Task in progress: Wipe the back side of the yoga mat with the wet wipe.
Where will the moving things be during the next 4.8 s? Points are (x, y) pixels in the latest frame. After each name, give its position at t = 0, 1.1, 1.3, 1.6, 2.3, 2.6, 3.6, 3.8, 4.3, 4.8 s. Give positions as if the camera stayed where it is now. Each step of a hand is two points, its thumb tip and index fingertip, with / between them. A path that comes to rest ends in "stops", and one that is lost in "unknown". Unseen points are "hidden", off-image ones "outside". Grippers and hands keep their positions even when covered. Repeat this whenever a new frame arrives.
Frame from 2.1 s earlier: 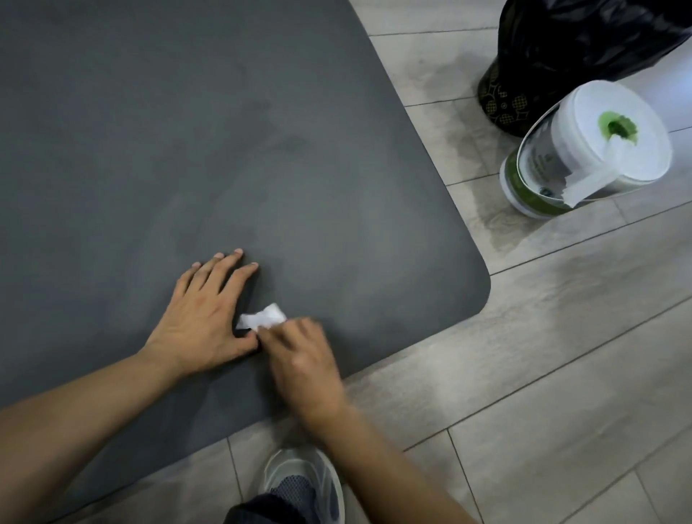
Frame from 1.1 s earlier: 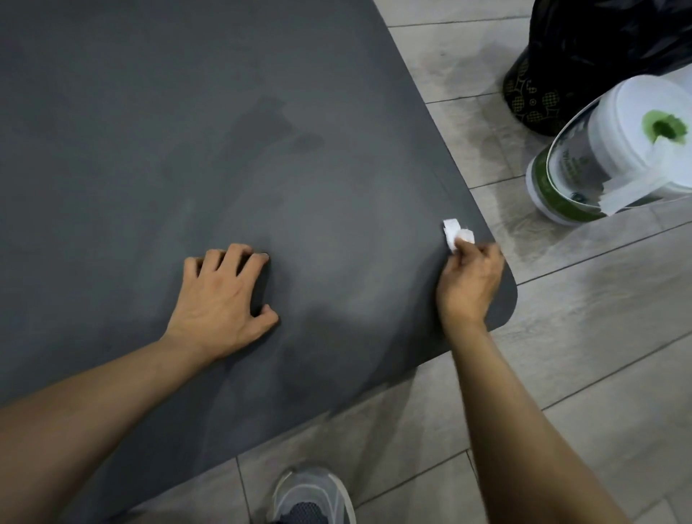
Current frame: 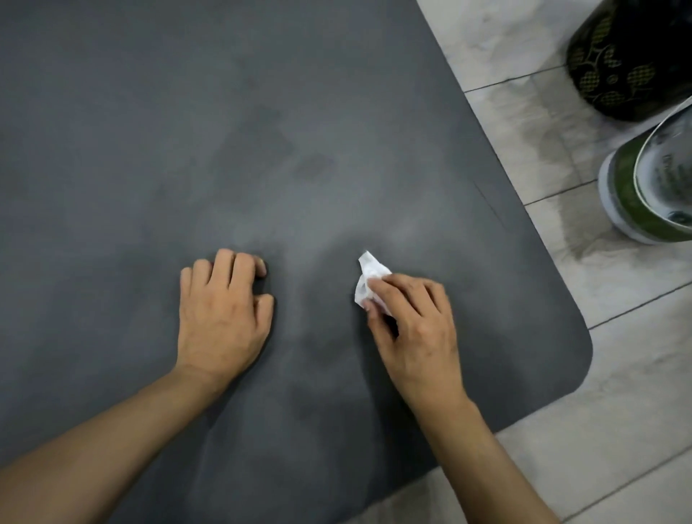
crumpled white wet wipe: (372, 282) (446, 205) (241, 277) (446, 175) (384, 128) (299, 157) (238, 119) (372, 46) (381, 38) (286, 47)
left hand: (252, 291)/(250, 275) (241, 226)/(243, 175) (224, 190)/(235, 143) (222, 161)/(221, 117) (217, 158)/(219, 115) (213, 156)/(217, 114) (213, 158)/(218, 115) (216, 159)/(219, 116) (214, 160)/(208, 121) (187, 54)/(176, 11)
right hand: (389, 298)/(384, 280) (453, 236)/(447, 217) (247, 297)/(237, 284) (447, 197)/(438, 179) (390, 152)/(380, 136) (334, 156)/(324, 144) (271, 127)/(256, 113) (376, 67)/(369, 61) (387, 61)/(375, 54) (324, 65)/(306, 45)

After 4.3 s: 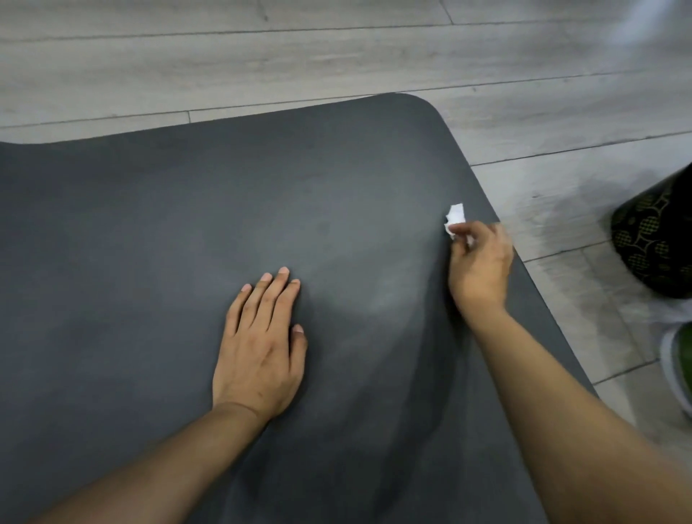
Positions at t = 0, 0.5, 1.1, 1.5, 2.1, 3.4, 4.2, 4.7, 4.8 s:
crumpled white wet wipe: (455, 220) (368, 221) (415, 173) (350, 172) (407, 126) (358, 94) (411, 119) (451, 140) (420, 152)
left hand: (294, 327)/(290, 284) (280, 225)/(273, 184) (280, 211)/(273, 168) stops
right hand: (459, 240)/(447, 231) (403, 239)/(388, 223) (421, 197)/(411, 183) (380, 184)/(367, 173) (409, 150)/(402, 142) (375, 120)/(368, 111) (428, 142)/(418, 134) (447, 166)/(438, 155) (430, 177)/(421, 165)

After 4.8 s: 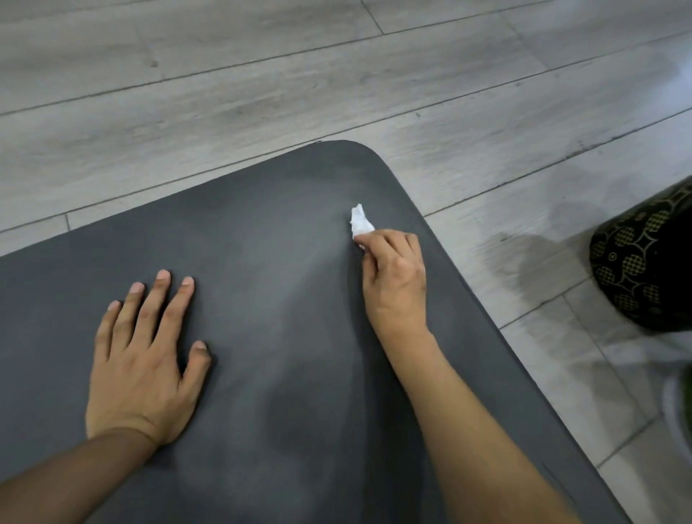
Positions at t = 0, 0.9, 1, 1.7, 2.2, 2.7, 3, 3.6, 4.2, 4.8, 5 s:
crumpled white wet wipe: (361, 224) (390, 179) (366, 196) (422, 332) (411, 281) (421, 259) (457, 416) (486, 384) (479, 467) (512, 488) (534, 472)
left hand: (197, 342)/(183, 284) (201, 342)/(184, 281) (204, 343)/(186, 282) (364, 372)/(348, 323) (401, 366)/(379, 314) (401, 366)/(380, 313) (400, 366)/(380, 311) (388, 357)/(379, 308) (439, 455)/(433, 410) (441, 458)/(439, 402) (482, 523)/(463, 456)
right hand: (379, 251)/(365, 239) (410, 192)/(397, 181) (396, 188)/(380, 183) (452, 326)/(436, 325) (443, 288)/(424, 283) (447, 271)/(425, 264) (488, 419)/(467, 414) (521, 391)/(506, 384) (510, 485)/(493, 474) (547, 497)/(531, 490) (561, 496)/(543, 483)

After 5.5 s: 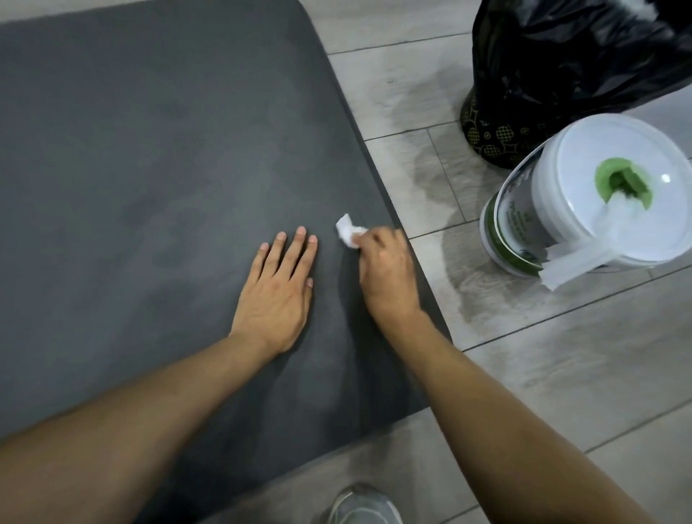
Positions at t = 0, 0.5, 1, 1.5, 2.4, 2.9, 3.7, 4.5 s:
dark gray yoga mat: (151, 227) (151, 227) (151, 227) (151, 227) (151, 227) (151, 227) (58, 300) outside
crumpled white wet wipe: (350, 231) (362, 268) (346, 344) (358, 385) (435, 305) (435, 297) (284, 108) hidden
left hand: (305, 279)/(305, 239) (306, 276)/(306, 235) (306, 275)/(306, 233) (307, 274)/(307, 234) (303, 318)/(335, 281) (341, 305)/(341, 277) (262, 248)/(258, 276) unknown
right hand: (362, 263)/(350, 251) (381, 293)/(369, 278) (372, 364)/(359, 351) (379, 400)/(364, 388) (453, 291)/(447, 286) (399, 293)/(411, 292) (223, 42)/(280, 82) unknown

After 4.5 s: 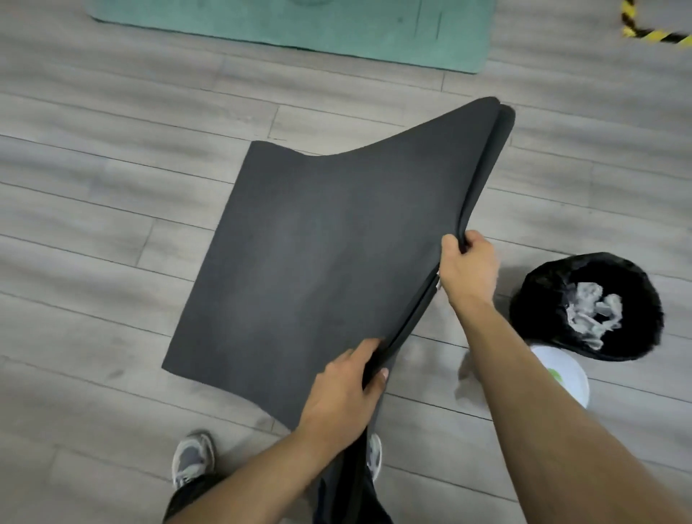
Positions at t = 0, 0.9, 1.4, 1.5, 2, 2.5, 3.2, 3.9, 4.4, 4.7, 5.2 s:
dark gray yoga mat: (330, 270) (365, 277) (195, 251) (181, 245) (302, 245) stops
crumpled white wet wipe: (438, 281) (308, 140) (131, 161) (121, 165) (114, 183) (135, 206) (170, 208) (186, 191) (188, 138) (193, 128) (204, 121)
left hand: (385, 365)/(385, 338) (196, 315)/(201, 283) (50, 238)/(66, 228) (40, 232)/(54, 225) (34, 236)/(43, 209) (35, 234)/(47, 210) (125, 226)/(135, 214) (162, 201)/(173, 192) (168, 172)/(171, 153) stops
right hand: (453, 242)/(456, 257) (308, 43)/(325, 72) (136, 116)/(147, 129) (123, 122)/(132, 134) (111, 175)/(127, 164) (137, 208)/(131, 206) (174, 215)/(170, 209) (190, 193)/(186, 187) (191, 141)/(188, 134) (194, 131)/(197, 124) (208, 130)/(206, 125)

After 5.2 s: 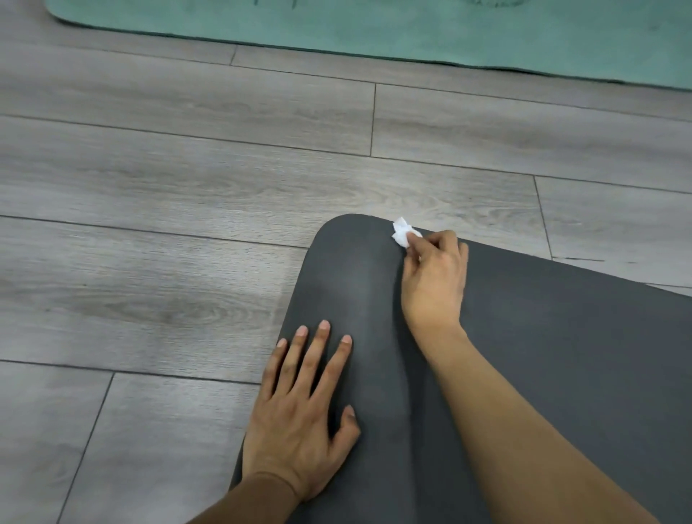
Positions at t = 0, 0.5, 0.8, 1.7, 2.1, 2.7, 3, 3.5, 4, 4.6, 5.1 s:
crumpled white wet wipe: (405, 232) (461, 238) (325, 224) (376, 250) (317, 269) (303, 298) (334, 244) (392, 261) (450, 279) (422, 296) (481, 268)
right hand: (419, 255)/(410, 241) (465, 265)/(456, 262) (346, 252)/(335, 242) (407, 281)/(399, 266) (344, 290)/(330, 285) (333, 302)/(315, 293) (352, 263)/(339, 255) (390, 287)/(378, 271) (452, 303)/(443, 290) (435, 322)/(420, 300) (472, 288)/(461, 281)

